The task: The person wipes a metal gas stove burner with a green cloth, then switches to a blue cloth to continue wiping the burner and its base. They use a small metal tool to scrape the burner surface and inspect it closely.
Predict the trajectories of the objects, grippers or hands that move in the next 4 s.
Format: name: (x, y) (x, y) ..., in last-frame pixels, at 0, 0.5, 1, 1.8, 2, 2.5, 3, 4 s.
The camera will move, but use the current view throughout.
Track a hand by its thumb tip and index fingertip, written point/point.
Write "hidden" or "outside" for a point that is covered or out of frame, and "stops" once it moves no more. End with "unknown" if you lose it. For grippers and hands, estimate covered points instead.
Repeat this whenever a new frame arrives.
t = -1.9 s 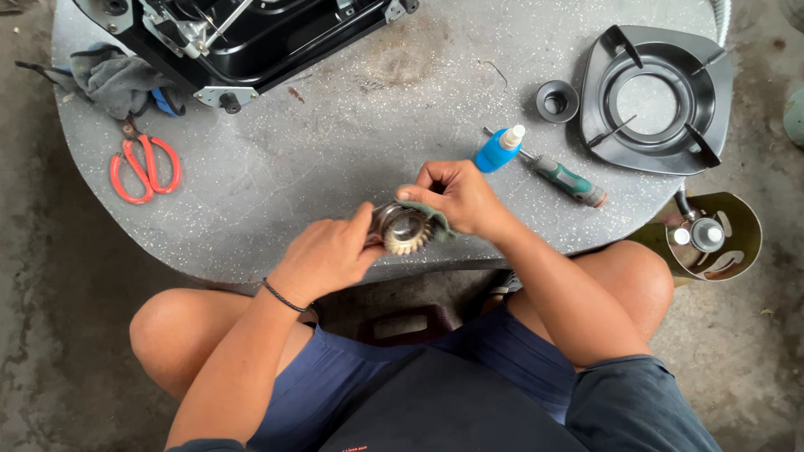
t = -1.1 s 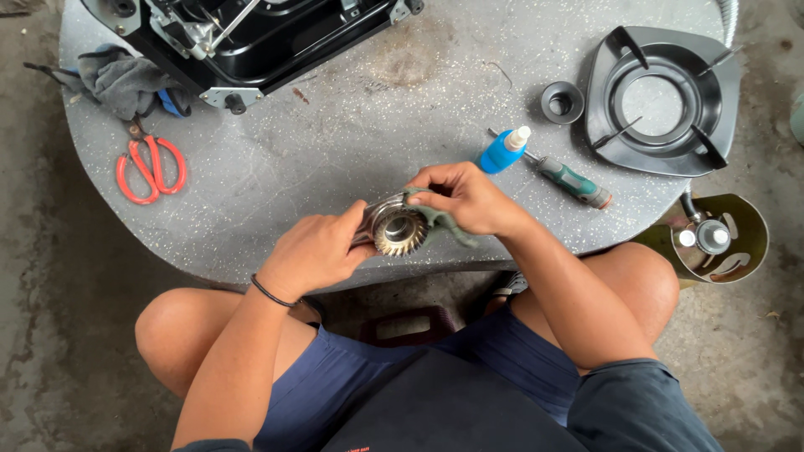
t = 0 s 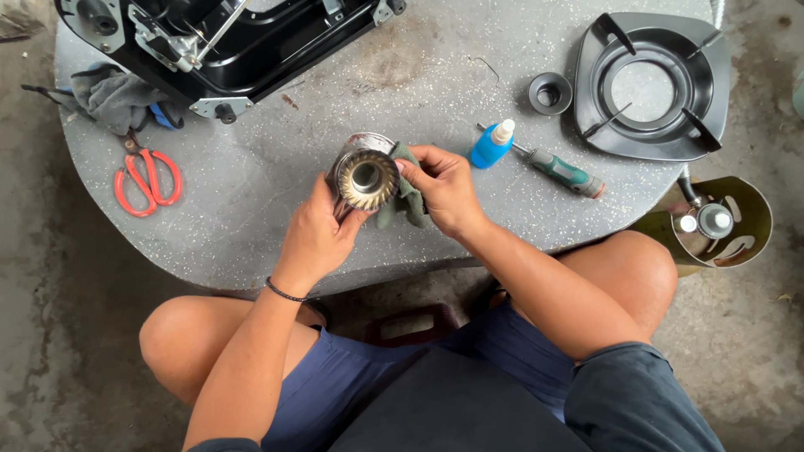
metal gas burner with brass head: (358, 195) (366, 186) (371, 186) (368, 182) (377, 182) (321, 171) (379, 183) (334, 177)
green cloth: (406, 195) (395, 209) (388, 219) (385, 221) (401, 205) (380, 250) (405, 204) (394, 179)
left hand: (369, 207)/(345, 185) (379, 201)/(366, 183) (363, 212)/(371, 176) (357, 187)/(368, 176) (372, 191)/(377, 174) (301, 177)/(310, 158) (369, 197)/(373, 176) (295, 174)/(357, 160)
right hand: (402, 165)/(394, 164) (401, 180)/(403, 187) (385, 200)/(390, 205) (385, 191)/(385, 198) (400, 177)/(398, 183) (364, 240)/(366, 236) (406, 166)/(402, 174) (409, 218)/(400, 192)

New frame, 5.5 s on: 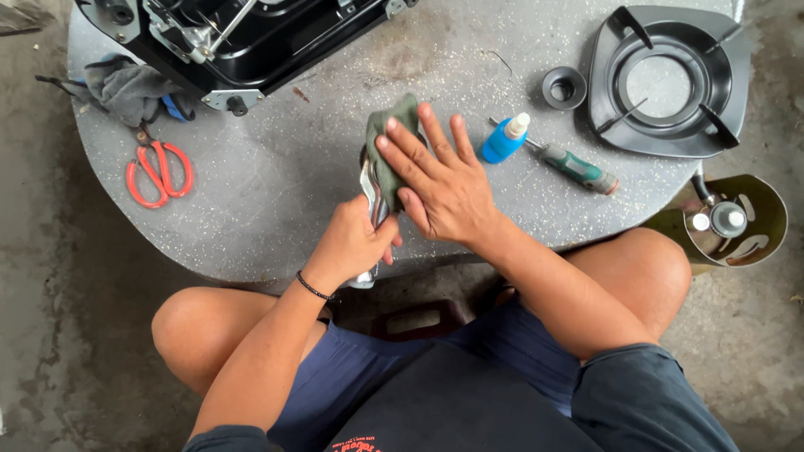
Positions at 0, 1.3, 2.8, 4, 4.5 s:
metal gas burner with brass head: (372, 191) (150, 214) (279, 190) (359, 209) (363, 221)
green cloth: (388, 148) (412, 129) stops
blue and grey cloth: (133, 92) (133, 92) (363, 183) (331, 177) (338, 194)
left hand: (390, 222)/(392, 219) (164, 210)/(193, 212) (303, 194)/(308, 207) (376, 233)/(365, 248) (382, 243)/(366, 254)
right hand: (400, 192)/(383, 144) (292, 194)/(270, 169) (413, 165)/(421, 161) (401, 181)/(398, 157) (382, 184)/(409, 176)

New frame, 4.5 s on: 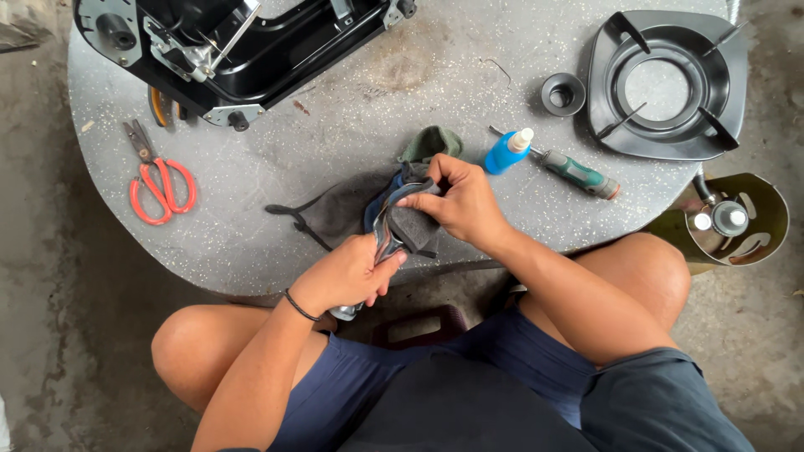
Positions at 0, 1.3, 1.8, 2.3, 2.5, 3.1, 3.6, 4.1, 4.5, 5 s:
metal gas burner with brass head: (383, 236) (376, 231) (372, 222) (370, 221) (370, 225) (367, 211) (357, 211) (389, 179) (385, 169) (390, 170)
blue and grey cloth: (362, 211) (355, 211) (345, 211) (338, 210) (345, 212) (397, 209) (400, 220) (356, 215) stops
left hand: (403, 258)/(387, 269) (397, 251)/(386, 259) (397, 238)/(387, 255) (391, 234)/(385, 251) (395, 244)/(383, 267) (391, 222)/(387, 239) (383, 222)/(381, 239) (403, 232)/(402, 225) (396, 229)/(385, 229) (398, 230)/(382, 233)
right hand: (402, 199)/(429, 190) (414, 178)/(413, 173) (411, 170)/(409, 168) (408, 175)/(405, 171) (406, 188)/(412, 176) (401, 181)/(403, 178) (393, 210)/(392, 207) (424, 170)/(420, 170) (408, 185)/(404, 182) (411, 180)/(408, 178)

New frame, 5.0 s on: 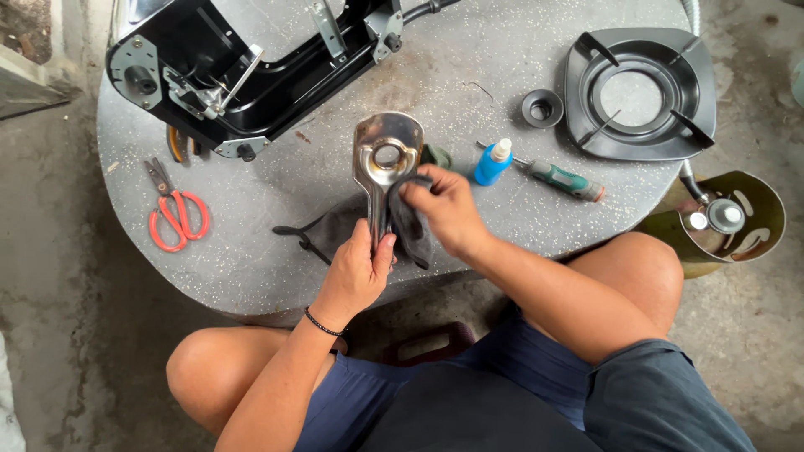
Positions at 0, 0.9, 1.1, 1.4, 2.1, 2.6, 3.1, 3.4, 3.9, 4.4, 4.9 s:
metal gas burner with brass head: (381, 183) (380, 189) (376, 186) (376, 189) (305, 203) (392, 189) (345, 146) (376, 134) (374, 133) (377, 136) (342, 126)
blue and grey cloth: (352, 223) (353, 228) (353, 226) (347, 231) (369, 211) (375, 224) (378, 195) (387, 200) (396, 193) (380, 199) (369, 221)
left hand: (394, 237)/(380, 242) (396, 237)/(389, 241) (392, 235)/(384, 236) (394, 238)/(386, 236) (314, 216)/(330, 182) (360, 221)/(365, 197) (395, 249)/(373, 197) (376, 228)/(362, 183) (381, 225)/(379, 200) (381, 217)/(380, 195) (366, 215)/(366, 196)
right hand: (402, 191)/(399, 190) (404, 193)/(404, 189) (393, 210)/(398, 207) (396, 200)/(398, 200) (378, 238)/(370, 210) (379, 223)/(374, 208) (379, 203)/(382, 188) (378, 213)/(394, 173) (394, 178)/(389, 169) (374, 181)/(366, 189) (364, 219)/(363, 225)

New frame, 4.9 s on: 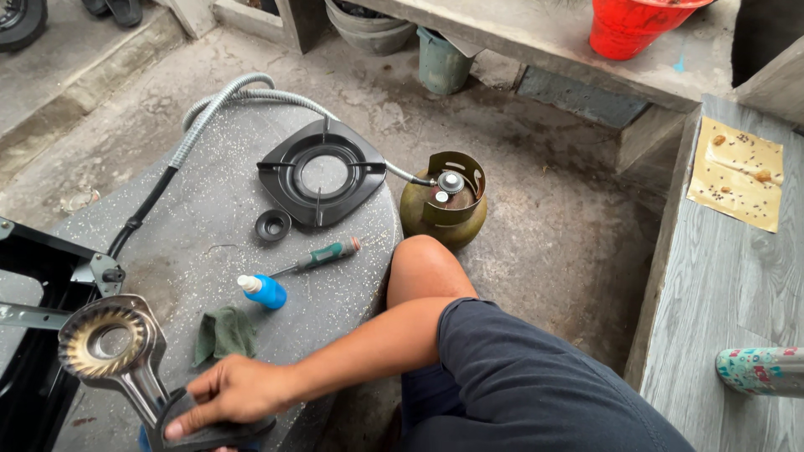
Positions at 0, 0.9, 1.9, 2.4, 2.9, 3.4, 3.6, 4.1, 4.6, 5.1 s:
metal gas burner with brass head: (133, 369) (149, 377) (130, 385) (160, 359) (171, 349) (155, 360) (168, 360) (152, 372) (128, 390) (141, 372)
blue and grey cloth: (195, 427) (210, 381) (162, 435) (167, 401) (176, 404) (174, 428) (204, 396) (213, 395) (199, 408) (196, 441)
left hand: (216, 416)/(210, 400) (219, 431)/(220, 425) (199, 439)/(218, 438) (201, 437)/(214, 422) (208, 430)/(219, 417) (198, 442)/(211, 430) (192, 446)/(222, 435) (200, 434)/(217, 431) outside/(124, 440) outside/(171, 447)
right hand: (184, 431)/(193, 434) (175, 367)/(167, 368) (167, 437)/(165, 441) (169, 385)/(168, 398) (175, 367)/(178, 388) (184, 422)/(181, 425) (182, 370)/(182, 382) (189, 373)/(187, 378) (196, 417)/(179, 409) (209, 408)/(191, 404)

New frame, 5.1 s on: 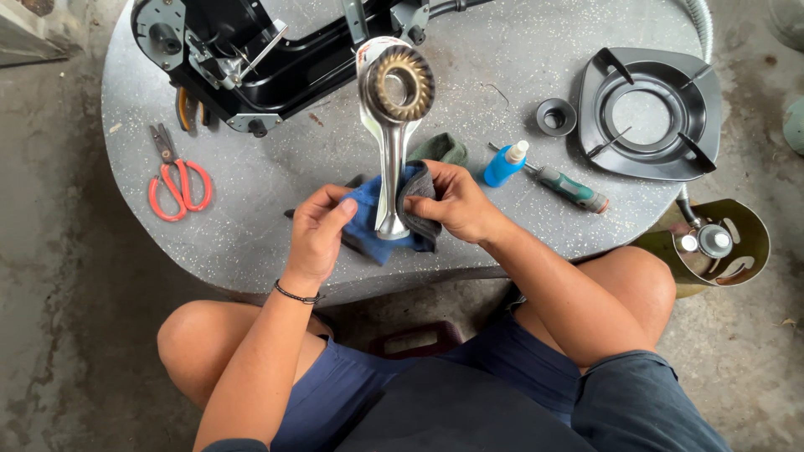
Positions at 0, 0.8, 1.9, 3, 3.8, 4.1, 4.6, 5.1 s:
metal gas burner with brass head: (393, 129) (390, 148) (433, 137) (380, 185) (375, 194) (372, 197) (385, 186) (377, 196)
blue and grey cloth: (377, 216) (385, 242) (338, 216) (376, 239) (361, 232) (350, 229) (362, 226) (351, 231)
left hand: (351, 203)/(359, 200) (380, 206)/(373, 205) (322, 198)/(316, 171) (363, 200)/(361, 193) (323, 192)/(327, 188) (313, 173)/(317, 172) (342, 182)/(340, 161) (326, 172)/(334, 168)
right hand: (406, 205)/(396, 188) (413, 178)/(412, 151) (450, 149)/(444, 146) (399, 189)/(393, 190) (397, 192)/(393, 184) (395, 197)/(393, 186) (405, 186)/(405, 183) (399, 193)/(400, 191)

